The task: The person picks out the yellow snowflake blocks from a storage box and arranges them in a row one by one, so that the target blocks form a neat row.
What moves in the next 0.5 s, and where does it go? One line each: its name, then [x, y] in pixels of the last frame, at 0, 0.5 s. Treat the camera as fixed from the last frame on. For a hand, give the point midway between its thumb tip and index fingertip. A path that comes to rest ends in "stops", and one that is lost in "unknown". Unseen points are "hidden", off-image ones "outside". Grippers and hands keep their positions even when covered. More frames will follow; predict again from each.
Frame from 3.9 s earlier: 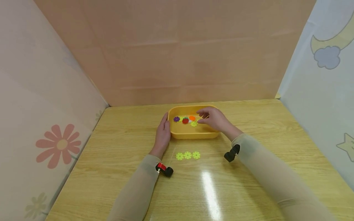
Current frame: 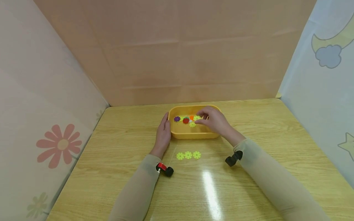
right hand: [199, 120] [202, 127]

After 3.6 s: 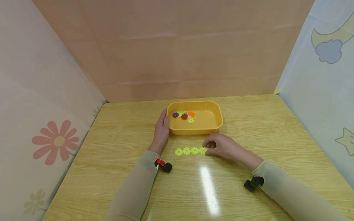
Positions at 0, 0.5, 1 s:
right hand: [208, 153] [206, 146] [203, 127]

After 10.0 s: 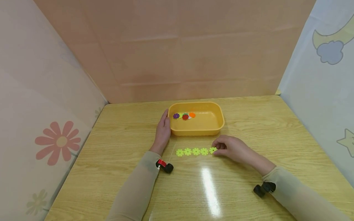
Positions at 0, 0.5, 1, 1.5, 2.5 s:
right hand: [216, 153] [215, 153] [215, 153] [215, 145] [195, 117]

